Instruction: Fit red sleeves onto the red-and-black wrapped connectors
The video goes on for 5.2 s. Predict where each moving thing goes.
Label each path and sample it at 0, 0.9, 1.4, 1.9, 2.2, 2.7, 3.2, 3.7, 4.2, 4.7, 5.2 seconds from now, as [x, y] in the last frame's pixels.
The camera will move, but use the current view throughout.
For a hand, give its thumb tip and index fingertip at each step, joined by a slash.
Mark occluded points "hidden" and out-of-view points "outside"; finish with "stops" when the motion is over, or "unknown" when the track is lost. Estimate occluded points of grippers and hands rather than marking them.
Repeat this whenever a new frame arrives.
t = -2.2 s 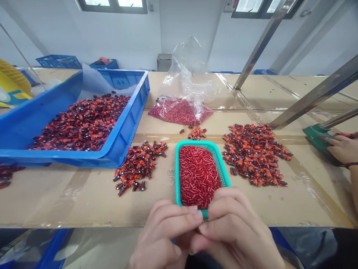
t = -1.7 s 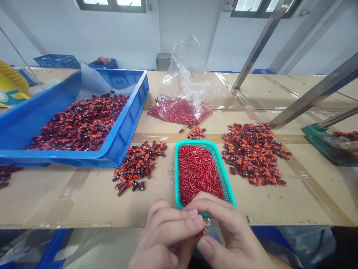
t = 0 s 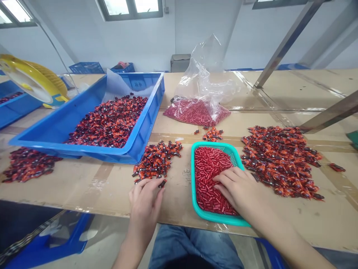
red-and-black wrapped connector: [162, 184] [172, 178] [189, 204] [205, 226] [208, 230] [214, 244] hidden hidden hidden hidden hidden
small red sleeve: hidden hidden [223, 187] [215, 232] [216, 236] hidden hidden hidden hidden hidden hidden
red-and-black wrapped connector: hidden hidden [161, 195] [161, 195] [161, 195] [161, 195] [161, 195] [158, 196] [183, 205] [197, 215] [207, 219]
left hand: [159, 187]/[162, 179] [170, 180]/[175, 174] [188, 202]/[181, 198] [205, 227]/[190, 216] [204, 229]/[187, 225] [210, 243]/[193, 252] unknown
right hand: [217, 180]/[214, 181] [217, 180]/[216, 182] [229, 188]/[223, 186] [219, 236]/[217, 233] [218, 238]/[221, 240] [216, 261]/[220, 241] outside [257, 159]/[262, 154] [215, 179]/[212, 177] [220, 188]/[213, 186] [212, 225]/[214, 227]

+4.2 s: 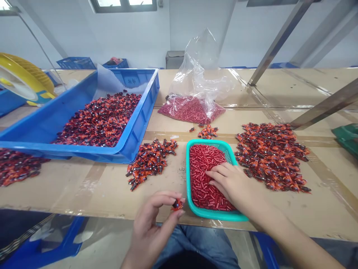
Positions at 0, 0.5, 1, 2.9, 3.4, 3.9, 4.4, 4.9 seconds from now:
red-and-black wrapped connector: [177, 205] [191, 215] [200, 219] [200, 253] [204, 245] [211, 239] [197, 171] [194, 124]
small red sleeve: hidden hidden hidden outside [226, 265] [235, 254] [227, 211] [225, 210]
left hand: [176, 210]/[174, 205] [187, 218]/[192, 209] [187, 218]/[205, 213] unknown
right hand: [210, 177]/[207, 175] [214, 186]/[208, 183] [206, 224]/[207, 226] outside outside/[230, 268] outside/[234, 255] [233, 214]/[229, 212] [228, 211]/[225, 211]

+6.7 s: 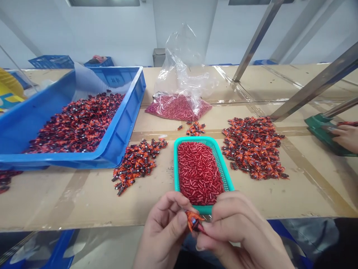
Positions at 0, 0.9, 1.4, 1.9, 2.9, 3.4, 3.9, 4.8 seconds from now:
red-and-black wrapped connector: [193, 221] [204, 254] [211, 217] hidden hidden hidden hidden hidden
red-and-black wrapped connector: hidden hidden hidden hidden [178, 210] [182, 218] [187, 222] hidden
left hand: [187, 211]/[186, 204] [198, 242]/[177, 227] [191, 218]/[175, 215] [142, 177]/[151, 174] [175, 215]/[172, 208] [180, 221]/[175, 229] [179, 220]/[168, 253] [134, 193]/[134, 191]
right hand: [198, 236]/[207, 240] [195, 265]/[188, 234] [219, 212]/[207, 195] [219, 170]/[216, 159] [197, 212]/[194, 221] [193, 217]/[187, 223] [196, 225]/[190, 216] unknown

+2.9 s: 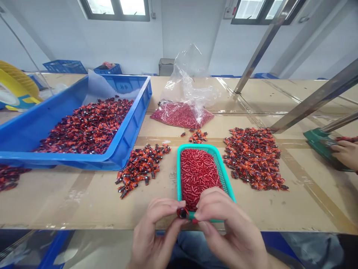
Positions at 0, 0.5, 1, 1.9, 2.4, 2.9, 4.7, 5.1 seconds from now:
red-and-black wrapped connector: [182, 213] [187, 221] [191, 225] hidden hidden hidden hidden hidden
red-and-black wrapped connector: hidden hidden hidden hidden [136, 193] [156, 209] hidden hidden
left hand: [179, 219]/[178, 211] [184, 224]/[180, 230] [183, 223]/[173, 253] [139, 196]/[139, 193] [133, 195]/[131, 192] [160, 215]/[154, 207] unknown
right hand: [201, 216]/[198, 223] [196, 221]/[191, 225] [200, 228]/[193, 220] unknown

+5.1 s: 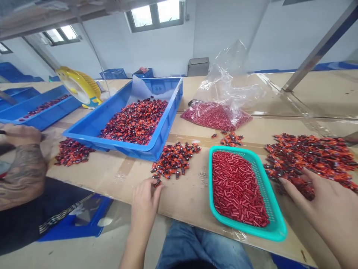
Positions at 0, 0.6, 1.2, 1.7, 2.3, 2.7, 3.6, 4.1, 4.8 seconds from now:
red-and-black wrapped connector: [157, 182] [193, 198] [221, 220] [233, 243] [248, 223] hidden hidden hidden hidden
red-and-black wrapped connector: hidden hidden hidden hidden hidden hidden [215, 210] [228, 227] [245, 211]
left hand: [162, 183]/[157, 184] [190, 197]/[193, 191] [216, 222]/[219, 215] [223, 235]/[232, 250] [238, 247]/[239, 245] [180, 174]/[184, 173] [212, 214]/[210, 222] [219, 224]/[215, 248] [211, 208]/[210, 211]

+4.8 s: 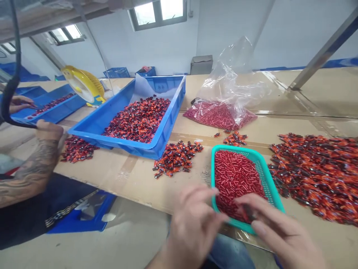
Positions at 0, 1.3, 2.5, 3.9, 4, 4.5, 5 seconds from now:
red-and-black wrapped connector: hidden [206, 201] [231, 234] [300, 183] hidden hidden hidden
left hand: [214, 207]/[213, 210] [204, 202]/[195, 201] [228, 233]/[205, 226] [187, 173]/[193, 171] [187, 172]/[193, 171] [193, 173]/[191, 172] [215, 206]/[197, 207]
right hand: [253, 218]/[238, 206] [252, 195]/[243, 195] [246, 251]/[228, 217] [292, 184]/[293, 175] [292, 182]/[296, 172] [244, 184]/[238, 187] [243, 210]/[247, 214]

